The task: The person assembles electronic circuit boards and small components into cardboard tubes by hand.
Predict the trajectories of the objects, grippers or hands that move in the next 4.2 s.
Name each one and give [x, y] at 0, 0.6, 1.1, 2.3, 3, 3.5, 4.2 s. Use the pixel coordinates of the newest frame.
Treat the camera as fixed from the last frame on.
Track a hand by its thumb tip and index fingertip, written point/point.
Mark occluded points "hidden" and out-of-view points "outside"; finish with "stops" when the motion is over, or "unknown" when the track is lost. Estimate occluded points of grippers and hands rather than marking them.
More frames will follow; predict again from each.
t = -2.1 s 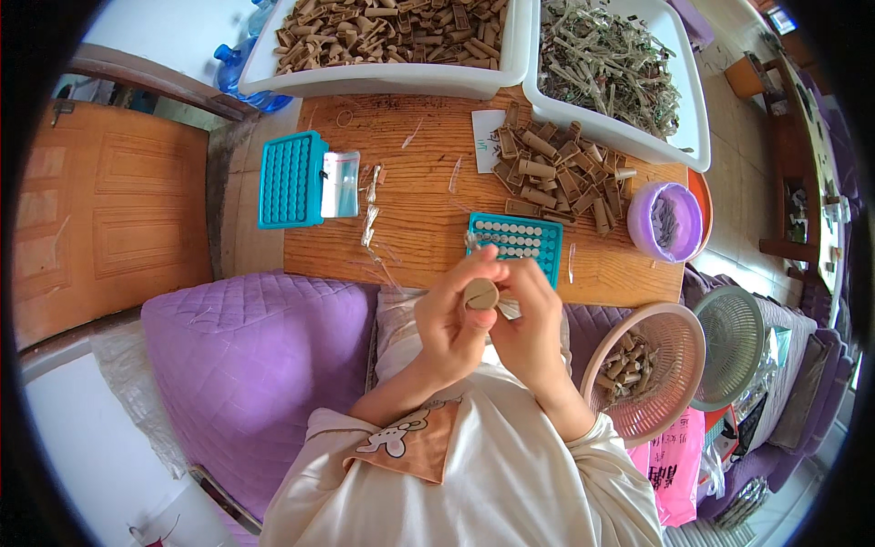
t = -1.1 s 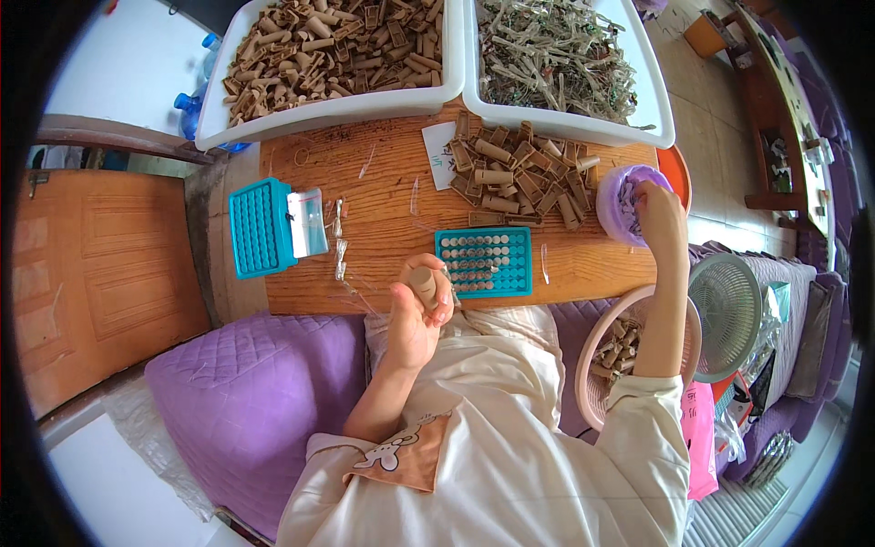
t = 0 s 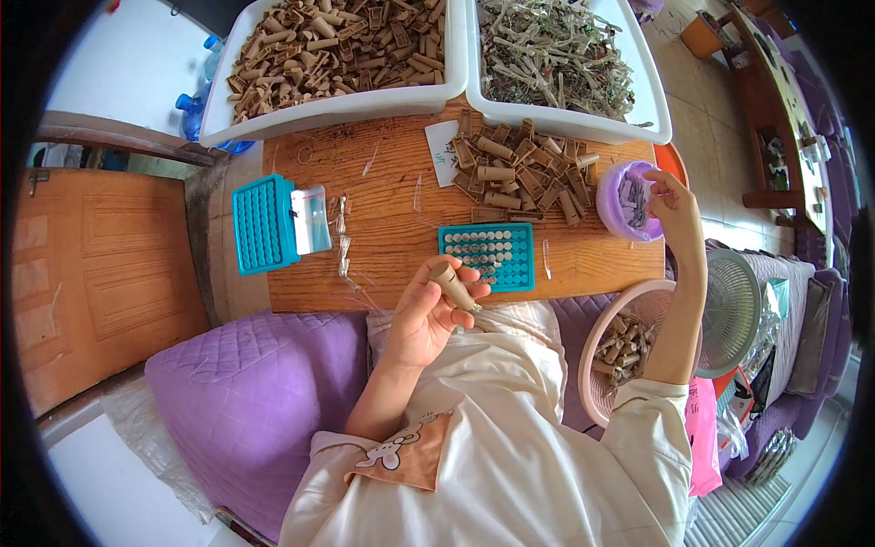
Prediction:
brown cork-shaped tube: [453, 286] [456, 280] [485, 297] [518, 309] [514, 319] [559, 300] hidden
small clear plastic tab: [648, 185] [619, 196] [495, 271] hidden hidden hidden hidden
left hand: [430, 282]/[453, 260] [426, 269]/[461, 251] [460, 281]/[497, 276] [504, 287]/[529, 287] [509, 297]/[525, 292] [538, 272]/[546, 269] [346, 34]/[342, 23]
right hand: [653, 199]/[647, 180] [620, 206]/[617, 197] [502, 268]/[506, 267] [531, 290]/[535, 292] [528, 303]/[532, 301] [566, 303]/[569, 282] [672, 204]/[670, 179]

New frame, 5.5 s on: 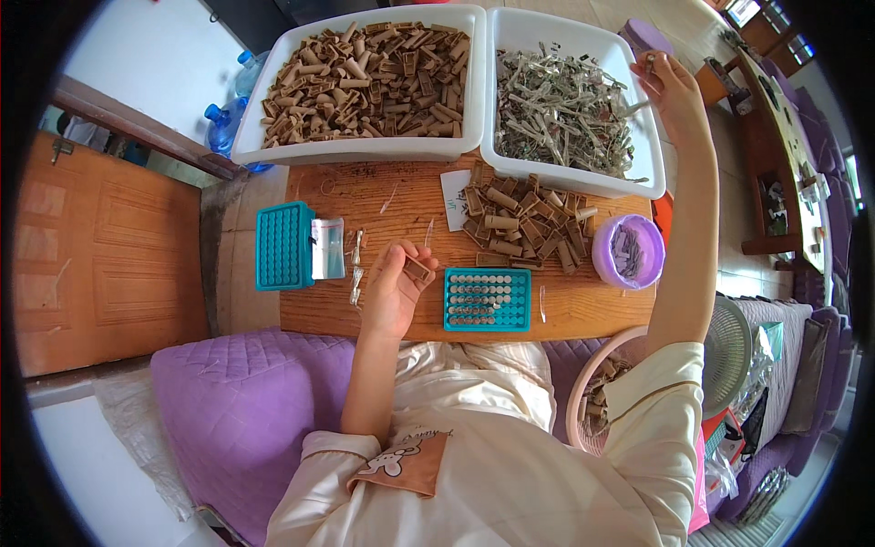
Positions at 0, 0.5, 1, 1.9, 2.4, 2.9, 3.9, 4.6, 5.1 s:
brown half-tube shell: [417, 271] [458, 248] [500, 175] [565, 62] [560, 96] [560, 107] [562, 124] [556, 121] [549, 123]
green circuit board with bundled wire: [645, 71] [653, 80] [676, 72] [623, 79] [621, 104] [616, 115] [620, 111] [613, 111] [613, 116]
left hand: [397, 247]/[411, 251] [484, 242]/[487, 227] [622, 139]/[603, 97] [598, 66]/[595, 71] [591, 102]/[589, 98] [591, 110]/[592, 108] [594, 131]/[584, 99] [593, 130]/[586, 99] [580, 133]/[566, 117]
right hand: [659, 54]/[643, 55] [658, 74]/[643, 76] [690, 69]/[678, 58] [620, 84]/[610, 82] [626, 108]/[609, 106] [618, 123]/[601, 116] [628, 120]/[611, 118] [616, 122]/[599, 121] [609, 125]/[597, 123]

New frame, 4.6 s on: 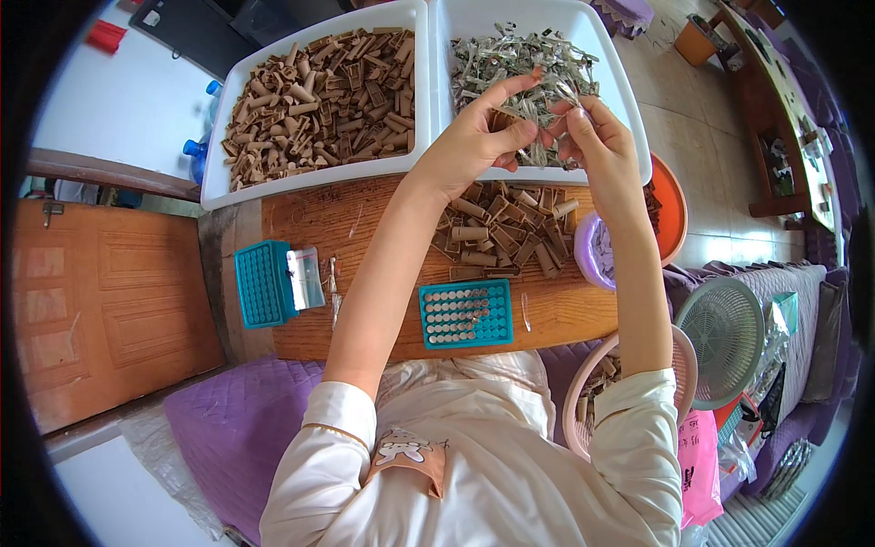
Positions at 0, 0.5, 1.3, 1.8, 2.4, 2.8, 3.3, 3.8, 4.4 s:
brown half-tube shell: [502, 120] [498, 122] [451, 58] hidden hidden hidden [470, 214] [377, 357] [352, 425]
green circuit board with bundled wire: [570, 96] [572, 101] [649, 29] [642, 19] [636, 9] outside [616, 44] [590, 300] [597, 471]
green circuit board with looped wire: hidden hidden hidden hidden hidden [591, 64] [534, 210] [413, 351] [392, 414]
left hand: [544, 126]/[538, 86] [534, 129]/[519, 111] [487, 60]/[487, 49] outside [508, 88]/[506, 92] [543, 85]/[547, 82] [515, 217]/[533, 189] [401, 366]/[416, 324] [389, 431]/[370, 405]
right hand: [574, 109]/[555, 110] [568, 113]/[555, 112] [653, 42]/[632, 34] outside [634, 20]/[612, 19] [658, 6]/outside [634, 82]/[581, 67] [574, 328]/[526, 294] [576, 469]/[553, 453]

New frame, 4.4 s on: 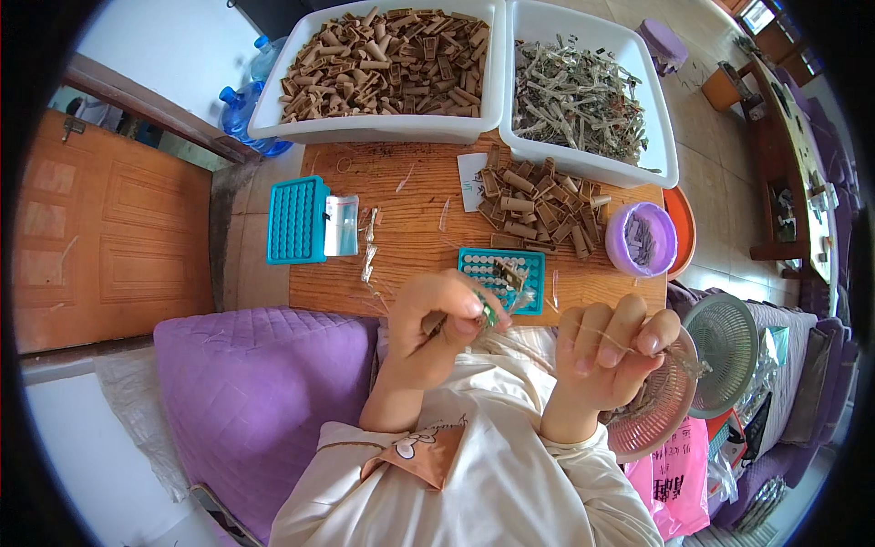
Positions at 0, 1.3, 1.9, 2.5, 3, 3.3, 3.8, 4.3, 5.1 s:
brown half-tube shell: [435, 325] [402, 292] [392, 278] [380, 269] [362, 290] [368, 283] [402, 283] [417, 281] [419, 290]
green circuit board with bundled wire: [684, 358] [599, 281] [595, 273] [589, 279] [582, 288] [579, 291] [577, 289] [586, 281] [587, 286]
green circuit board with looped wire: [485, 313] [440, 267] [429, 252] [412, 243] [384, 247] [395, 249] [434, 251] [452, 253] [459, 260]
left hand: [479, 333]/[461, 303] [429, 272]/[430, 246] [413, 257]/[418, 229] [399, 250]/[400, 220] [373, 262]/[364, 234] [384, 260]/[377, 231] [423, 262]/[417, 234] [439, 262]/[438, 235] [450, 282]/[439, 240]
right hand: [663, 364]/[646, 343] [606, 297]/[565, 273] [602, 281]/[571, 267] [618, 276]/[574, 258] [612, 287]/[566, 266] [609, 294]/[562, 272] [608, 292]/[559, 268] [616, 284]/[571, 256] [613, 289]/[583, 262]

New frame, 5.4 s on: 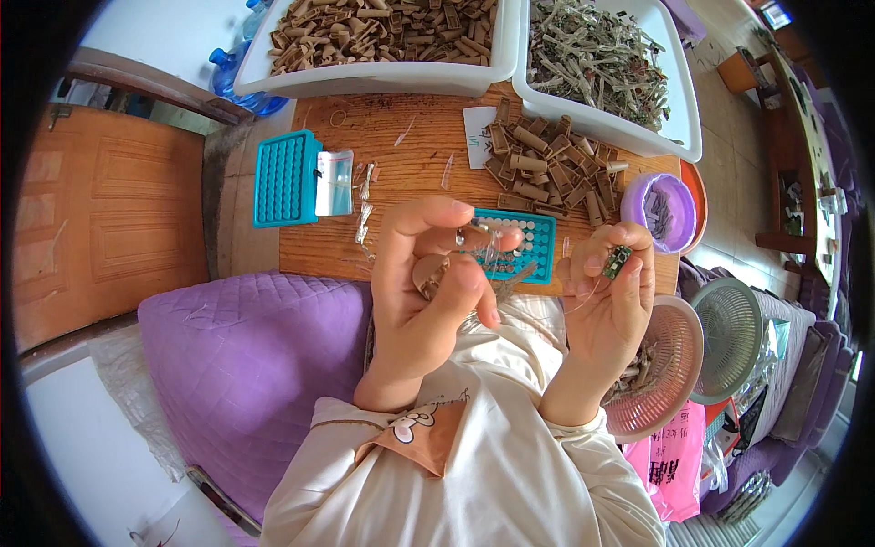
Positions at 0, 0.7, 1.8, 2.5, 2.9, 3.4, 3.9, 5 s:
brown half-tube shell: [431, 275] [405, 248] [389, 245] [406, 252] [415, 247] [429, 248] [421, 254] [447, 281]
green circuit board with bundled wire: [617, 261] [625, 267] [614, 269] [615, 257] [617, 256] [627, 248] [624, 254] [637, 250]
green circuit board with looped wire: [480, 234] [430, 210] [397, 183] [409, 158] [415, 160] [413, 156] [399, 162] [464, 200]
left hand: [476, 274]/[454, 206] [420, 256]/[414, 179] [408, 237]/[374, 169] [435, 242]/[382, 152] [488, 251]/[384, 152] [489, 254]/[382, 149] [482, 265]/[364, 155] [500, 322]/[426, 181]
right hand: [644, 268]/[613, 234] [652, 273]/[626, 238] [644, 271]/[615, 242] [641, 257]/[615, 233] [642, 254]/[618, 230] [649, 247]/[628, 223] [646, 252]/[627, 227] [666, 248]/[635, 213]

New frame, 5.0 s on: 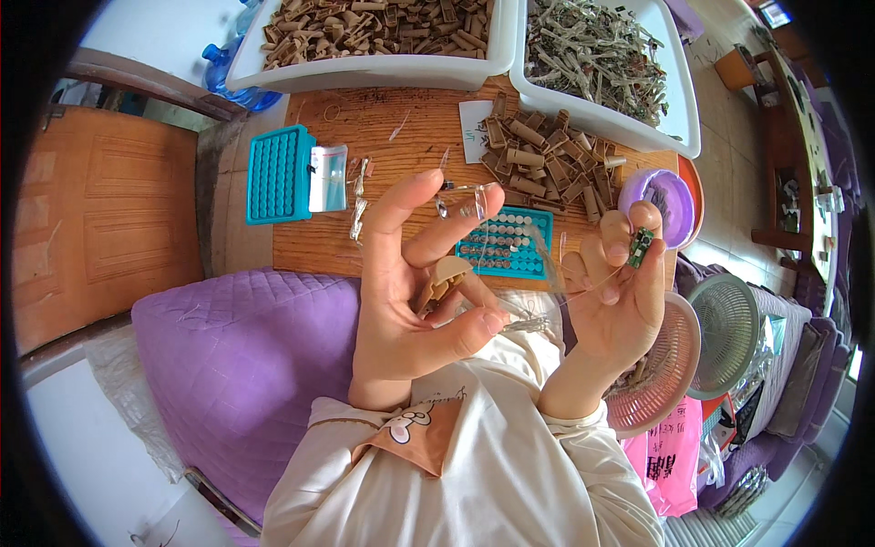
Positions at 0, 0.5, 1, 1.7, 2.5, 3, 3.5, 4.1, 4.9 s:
brown half-tube shell: [444, 280] [438, 274] [443, 266] [440, 247] [347, 167] [341, 208] hidden hidden [510, 251]
green circuit board with bundled wire: [638, 248] [643, 246] [644, 240] [636, 247] [681, 259] hidden hidden hidden [662, 293]
green circuit board with looped wire: [462, 197] [439, 187] [437, 170] [456, 218] [391, 144] [399, 195] [415, 197] [416, 199] [569, 231]
left hand: [499, 322]/[422, 177] [477, 295]/[399, 165] [493, 282]/[398, 156] [456, 277]/[436, 192] [384, 147]/[371, 111] [390, 202]/[368, 155] [412, 209]/[394, 168] [400, 206]/[386, 163] [573, 249]/[524, 195]
right hand: [668, 246]/[637, 210] [670, 243]/[643, 210] [669, 241]/[645, 209] [667, 249]/[638, 215] [698, 257]/[685, 239] [650, 432]/[629, 445] [587, 453]/[572, 453] [580, 457]/[562, 461] [703, 303]/[671, 266]

